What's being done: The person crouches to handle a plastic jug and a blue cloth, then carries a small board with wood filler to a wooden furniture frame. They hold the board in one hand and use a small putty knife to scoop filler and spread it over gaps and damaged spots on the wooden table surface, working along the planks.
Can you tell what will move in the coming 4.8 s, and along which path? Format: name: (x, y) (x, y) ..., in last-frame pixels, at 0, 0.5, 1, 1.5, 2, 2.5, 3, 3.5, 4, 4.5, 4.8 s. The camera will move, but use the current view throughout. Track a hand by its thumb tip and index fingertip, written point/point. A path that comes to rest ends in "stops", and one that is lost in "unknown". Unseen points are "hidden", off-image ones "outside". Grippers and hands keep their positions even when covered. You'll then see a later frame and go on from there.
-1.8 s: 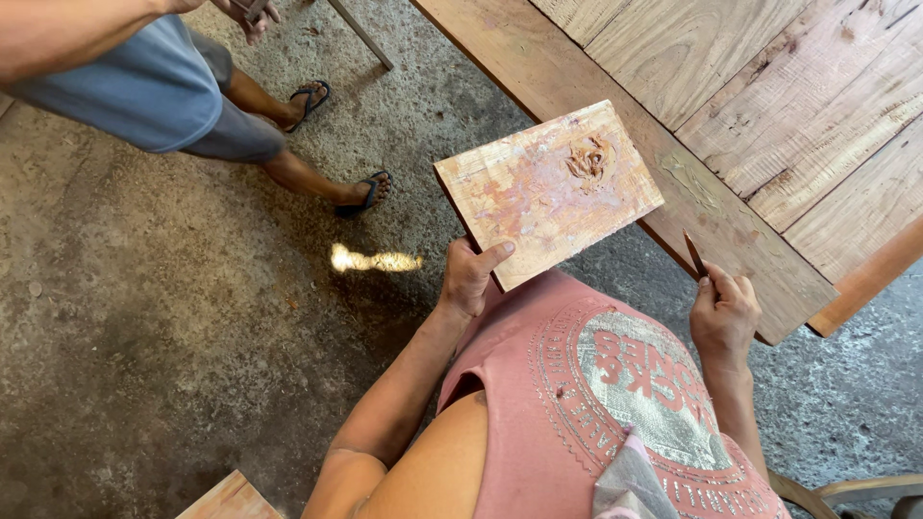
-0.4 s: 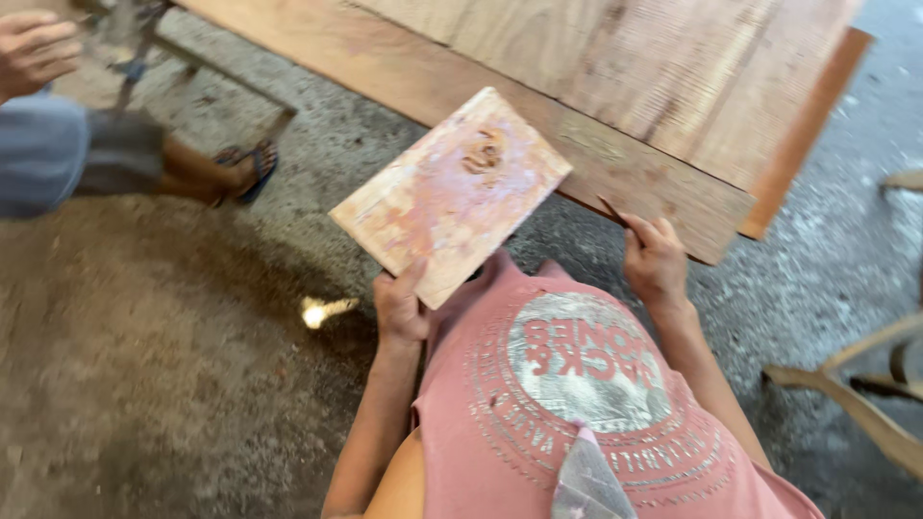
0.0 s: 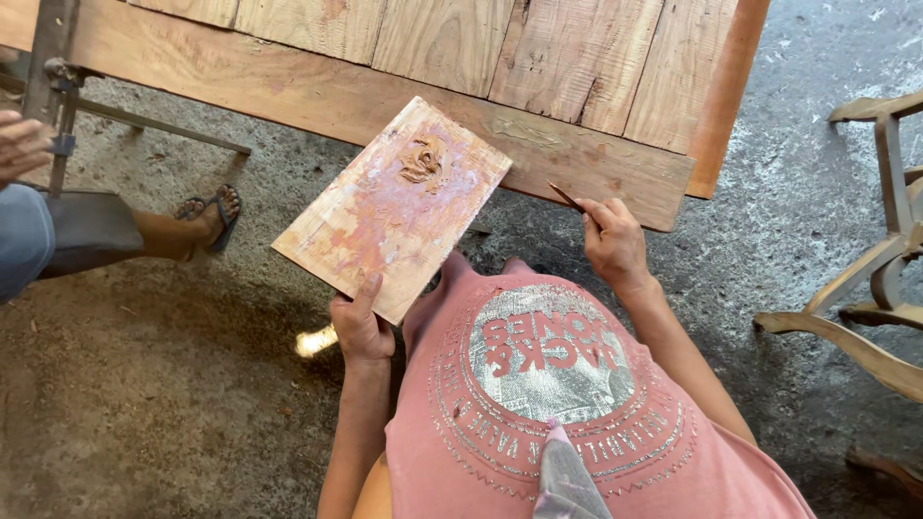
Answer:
small wooden board with filler: (394, 206) (394, 207) (401, 201) (395, 208) (396, 210) (396, 210) (404, 212) (407, 213) (400, 216) (412, 214) (414, 212)
small putty knife: (571, 200) (568, 201) (568, 186) (567, 201) (579, 217) (548, 207) (491, 221) (465, 210) (476, 194) (479, 208) (483, 202)
left hand: (375, 276)/(366, 256) (377, 276)/(374, 257) (389, 265)/(388, 248) (382, 281)/(372, 259) (375, 283)/(373, 266) (388, 284)/(390, 266) (395, 287)/(396, 269) (395, 288)/(399, 272) (389, 290)/(391, 269) (397, 290)/(399, 270) (398, 289)/(399, 270)
right hand: (587, 214)/(581, 201) (586, 217)/(580, 203) (580, 198)/(576, 187) (583, 214)/(576, 201) (595, 232)/(589, 218) (565, 222)/(556, 208) (503, 231)/(489, 220) (497, 214)/(480, 205) (500, 208)/(488, 199) (507, 216)/(497, 207) (510, 214)/(502, 204)

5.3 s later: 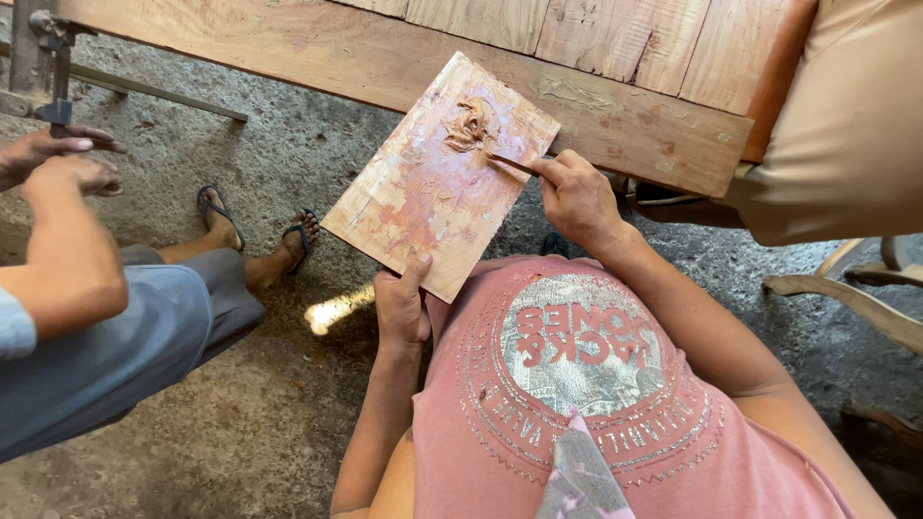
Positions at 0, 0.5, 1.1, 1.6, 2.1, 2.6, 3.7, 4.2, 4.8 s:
small wooden board with filler: (441, 176) (443, 174) (439, 173) (435, 173) (433, 175) (445, 174) (459, 168) stops
small putty knife: (516, 166) (522, 168) (525, 166) (527, 157) (532, 154) (519, 153) (520, 153) (521, 149) (530, 162)
right hand: (540, 180)/(530, 167) (548, 181)/(538, 170) (550, 178)/(541, 168) (553, 175)/(538, 160) (557, 173)/(544, 156) (551, 166)/(538, 156) (550, 164)/(537, 153) (548, 161)/(537, 151) (562, 173)/(547, 163)

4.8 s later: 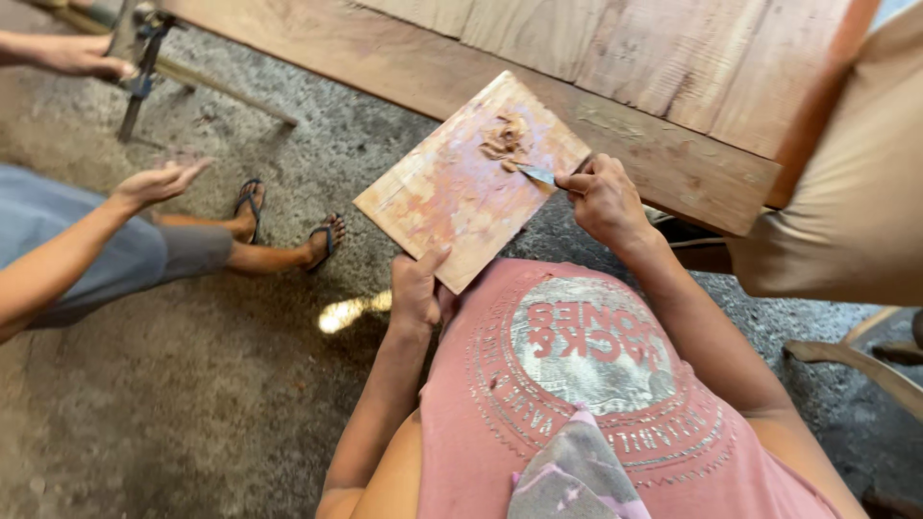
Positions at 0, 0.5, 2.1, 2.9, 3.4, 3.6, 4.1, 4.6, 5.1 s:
small wooden board with filler: (473, 180) (473, 166) (593, 103) (593, 103) (592, 101) (593, 101) (595, 100) (599, 100) (606, 102)
small putty knife: (542, 176) (579, 160) (695, 180) (673, 180) (674, 187) (677, 187) (675, 182) (676, 180) (668, 214)
left hand: (446, 246)/(446, 231) (441, 245)/(434, 217) outside (469, 206)/(465, 208) (487, 197)/(484, 198) (491, 195)/(487, 196) (494, 199)/(491, 195) (497, 196)/(494, 192) (501, 187)/(496, 179)
right hand: (571, 190)/(558, 179) (603, 178)/(594, 165) (712, 201)/(711, 195) (690, 200)/(688, 194) (689, 208)/(687, 202) (690, 208)/(690, 202) (690, 204)/(688, 198) (691, 202)/(690, 196) (687, 228)/(685, 227)

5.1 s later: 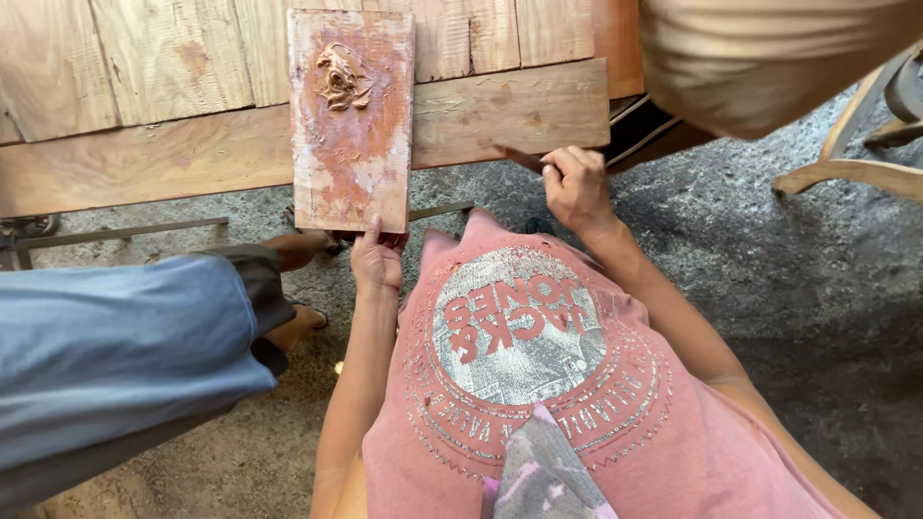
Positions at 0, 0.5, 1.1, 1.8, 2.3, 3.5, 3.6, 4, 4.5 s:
small wooden board with filler: (350, 121) (334, 140) (280, 247) (241, 497) outside outside outside outside outside
small putty knife: (525, 160) (546, 153) (505, 255) (465, 328) (451, 403) (355, 408) (360, 395) (370, 358) (309, 266)
left hand: (374, 213)/(371, 205) (361, 225)/(349, 202) (339, 321)/(325, 292) (329, 420)/(313, 390) (266, 416)/(274, 384) (222, 440)/(222, 415) (219, 436)/(217, 413) (178, 422)/(175, 397) (83, 328)/(83, 301)
right hand: (549, 164)/(547, 163) (572, 165)/(570, 163) (530, 267)/(528, 264) (485, 344)/(484, 332) (457, 427)/(461, 418) (369, 425)/(367, 416) (376, 413)/(376, 403) (386, 376)/(385, 366) (322, 292)/(321, 279)

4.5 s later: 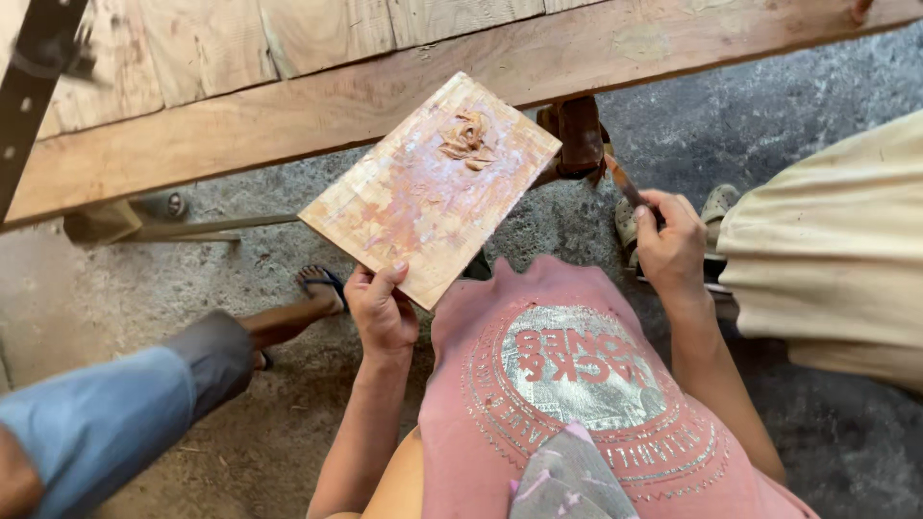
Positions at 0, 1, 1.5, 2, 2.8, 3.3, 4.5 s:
small wooden board with filler: (430, 189) (418, 163) (416, 161) (415, 165) (436, 157) (432, 160) (428, 161)
small putty knife: (626, 185) (590, 104) (575, 114) (577, 112) (503, 140) (524, 108) (569, 103)
left hand: (399, 265)/(389, 240) (394, 224)/(386, 206) (392, 218)/(385, 201) (382, 221)/(378, 204) (417, 232)/(411, 216) (408, 236)/(400, 218) (391, 228)/(383, 215)
right hand: (644, 209)/(642, 195) (604, 125)/(597, 108) (600, 123)/(590, 113) (602, 123)/(593, 110) (532, 139)/(516, 130) (547, 129)/(535, 120) (589, 114)/(580, 103)

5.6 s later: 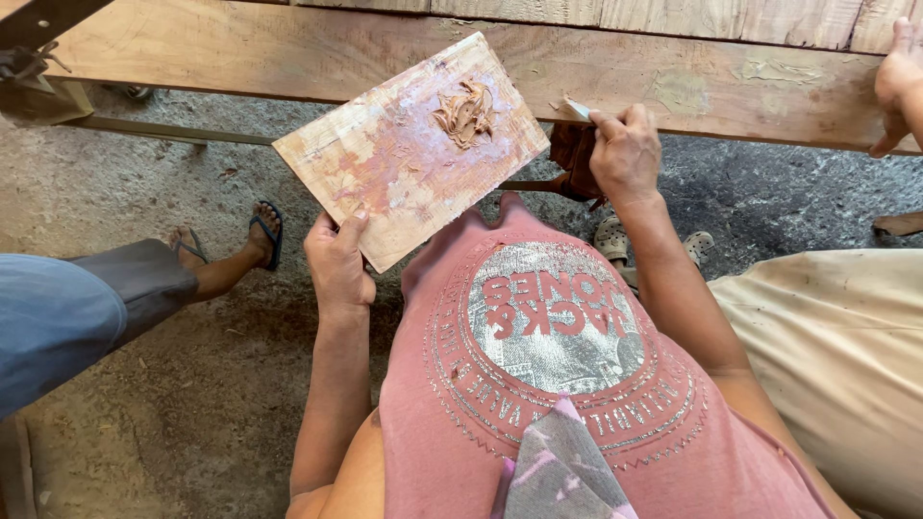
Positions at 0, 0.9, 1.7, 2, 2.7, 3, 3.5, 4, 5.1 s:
small wooden board with filler: (412, 150) (415, 144) (418, 146) (426, 154) (425, 144) (422, 141) (444, 130) (475, 95) (440, 54)
small putty knife: (583, 112) (565, 116) (581, 124) (630, 153) (596, 150) (621, 152) (667, 135) (724, 116) (691, 103)
left hand: (360, 212)/(357, 194) (360, 209)/(358, 191) (364, 209)/(360, 191) (377, 216)/(370, 202) (382, 203)/(375, 185) (375, 196)/(372, 181) (393, 183)/(390, 169) (426, 165)/(414, 143) (373, 107)/(374, 84)
right hand: (594, 134)/(588, 123) (589, 123)/(582, 112) (604, 139)/(598, 126) (642, 168)/(639, 155) (611, 168)/(609, 158) (635, 176)/(631, 163) (681, 162)/(677, 142) (738, 139)/(736, 122) (695, 135)/(699, 111)

